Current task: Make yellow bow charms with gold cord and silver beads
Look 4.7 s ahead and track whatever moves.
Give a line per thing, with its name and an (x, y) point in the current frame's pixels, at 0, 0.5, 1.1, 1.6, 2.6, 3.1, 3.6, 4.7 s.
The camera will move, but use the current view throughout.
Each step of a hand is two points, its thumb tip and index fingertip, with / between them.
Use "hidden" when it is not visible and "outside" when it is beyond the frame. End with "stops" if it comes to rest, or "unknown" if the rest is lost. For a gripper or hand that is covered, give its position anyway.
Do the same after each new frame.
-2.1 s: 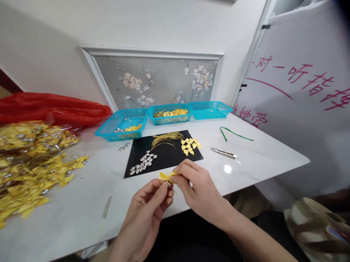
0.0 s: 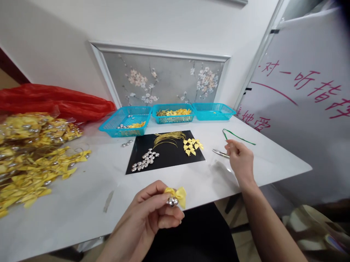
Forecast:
yellow bow with silver bead: (175, 196) (173, 193) (173, 201) (170, 184) (176, 182) (178, 181) (173, 180) (173, 178)
sewing needle with thread: (227, 143) (180, 188) (176, 189) (177, 186) (180, 171) (183, 174) (180, 173) (203, 162)
left hand: (174, 194)/(169, 199) (174, 187)/(173, 185) (176, 185)/(175, 174) (171, 185)/(169, 179) (181, 179)/(174, 171) (169, 178)/(164, 171) (134, 162)/(134, 159) (137, 132)/(135, 128)
right hand: (230, 144)/(225, 142) (178, 184)/(183, 198) (176, 187)/(173, 188) (179, 180)/(180, 188) (182, 170)/(178, 175) (184, 176)/(184, 184) (182, 174)/(180, 180) (206, 160)/(201, 168)

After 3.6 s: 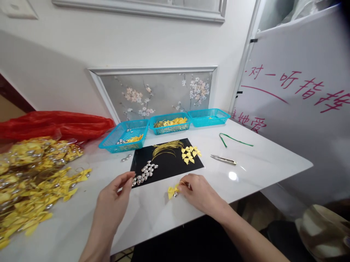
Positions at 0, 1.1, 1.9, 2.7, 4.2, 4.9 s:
gold cord: hidden hidden (169, 141) (165, 162) (178, 200) (176, 207)
sewing needle with thread: (180, 183) (201, 171) (201, 167) (176, 183) (177, 195) (174, 199)
left hand: (134, 178)/(135, 174) (136, 146)/(134, 143) (170, 136)/(168, 133) (167, 172)/(164, 171) (180, 200)/(182, 197) (178, 201)/(182, 205)
right hand: (183, 185)/(180, 192) (203, 169)/(200, 177) (204, 168)/(198, 162) (184, 172)/(184, 189) (185, 191)/(170, 182) (180, 195)/(168, 190)

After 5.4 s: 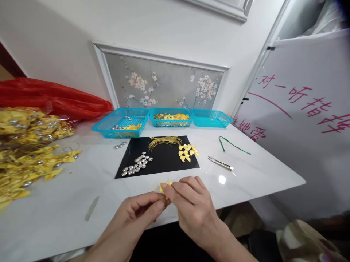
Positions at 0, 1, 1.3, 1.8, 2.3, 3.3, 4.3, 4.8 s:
yellow bow with silver bead: (165, 186) (165, 186) (165, 186) (165, 186) (165, 186) (162, 195) (159, 198) (155, 197)
gold cord: (167, 202) (167, 211) (165, 206) (166, 203) (153, 209) (161, 217) (156, 221) (154, 211)
sewing needle with thread: (165, 195) (166, 201) (167, 198) (167, 197) (180, 170) (168, 187) (159, 203) (159, 201)
left hand: (167, 198)/(170, 201) (163, 205)/(165, 212) (167, 208)/(164, 201) (164, 202)/(168, 201) (155, 200)/(155, 202) (163, 203)/(163, 216) (155, 203)/(156, 215) (150, 204)/(157, 209)
right hand: (176, 193)/(161, 184) (175, 196)/(165, 205) (177, 194)/(167, 204) (174, 197)/(166, 205) (180, 178)/(173, 181) (171, 190)/(167, 198) (165, 204)/(156, 198) (167, 201)/(154, 202)

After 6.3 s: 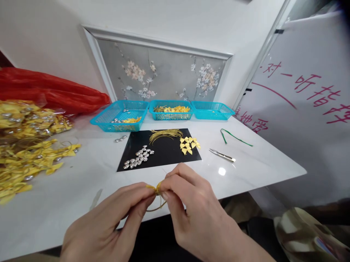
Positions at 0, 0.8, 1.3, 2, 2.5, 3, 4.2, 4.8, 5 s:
yellow bow with silver bead: (156, 188) (155, 187) (155, 186) (153, 185) (151, 182) (155, 183) (155, 187) (155, 190) (155, 191)
gold cord: (157, 203) (157, 202) (156, 202) (153, 205) (146, 204) (153, 202) (152, 199) (150, 201) (151, 202)
sewing needle with thread: (160, 191) (159, 189) (159, 187) (178, 163) (158, 183) (172, 192) (163, 188) (161, 192) (162, 191)
left hand: (145, 203)/(149, 194) (147, 197)/(149, 197) (150, 195)/(145, 196) (149, 190)/(137, 185) (147, 186)/(135, 184) (154, 186)/(144, 187) (157, 189)/(146, 186) (154, 197)/(145, 185) (156, 198)/(146, 187)
right hand: (170, 194)/(159, 201) (169, 193)/(159, 202) (167, 190)/(159, 204) (177, 180)/(165, 189) (158, 200)/(151, 212) (181, 202)/(169, 176) (182, 193)/(162, 191) (174, 190)/(158, 195) (174, 188)/(158, 194)

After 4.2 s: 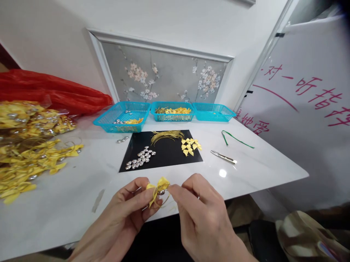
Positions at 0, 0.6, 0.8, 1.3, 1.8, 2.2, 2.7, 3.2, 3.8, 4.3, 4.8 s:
yellow bow with silver bead: (158, 188) (157, 191) (158, 191) (159, 192) (159, 194) (158, 194) (159, 196) (159, 197) (157, 189) (157, 183) (150, 179)
gold cord: (155, 199) (153, 202) (154, 202) (154, 203) (155, 206) (154, 207) (155, 207) (155, 210) (156, 202) (156, 200) (153, 194)
sewing needle with thread: (166, 188) (164, 192) (165, 192) (164, 193) (164, 194) (163, 194) (164, 196) (164, 198) (165, 188) (181, 172) (159, 217)
left hand: (160, 190)/(149, 186) (157, 197)/(148, 185) (159, 198)/(149, 188) (159, 194)/(151, 191) (158, 200)/(151, 196) (157, 205)/(147, 193) (158, 203)/(148, 193) (157, 202)/(151, 192) (158, 191)/(148, 194) (158, 188)/(147, 185) (148, 184)/(138, 183)
right hand: (184, 194)/(165, 192) (176, 190)/(161, 195) (177, 189)/(161, 194) (179, 189)/(160, 195) (182, 191)/(158, 197) (182, 191)/(156, 197) (184, 194)/(157, 197) (179, 193)/(157, 199) (179, 192)/(166, 191) (185, 173)/(175, 168) (166, 216)/(159, 223)

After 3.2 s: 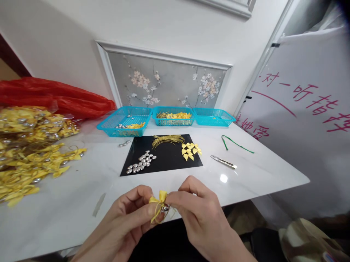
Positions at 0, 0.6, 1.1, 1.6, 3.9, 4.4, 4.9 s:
yellow bow with silver bead: (161, 201) (159, 192) (159, 187) (152, 183) (152, 188) stops
gold cord: (156, 213) (157, 205) (157, 204) (155, 197) (157, 203) (159, 201) (160, 202)
sewing needle with thread: (165, 202) (166, 192) (182, 176) (160, 221) (166, 225) (158, 228) (149, 232)
left hand: (158, 206)/(152, 195) (159, 195)/(150, 198) (159, 192)/(148, 189) (150, 188)/(140, 186) (148, 194)/(139, 193) (145, 200)/(146, 197) (147, 199)/(141, 196)
right hand: (180, 197)/(158, 203) (180, 196)/(168, 195) (186, 178)/(176, 172) (167, 220)/(160, 227) (174, 216)/(168, 231) unknown

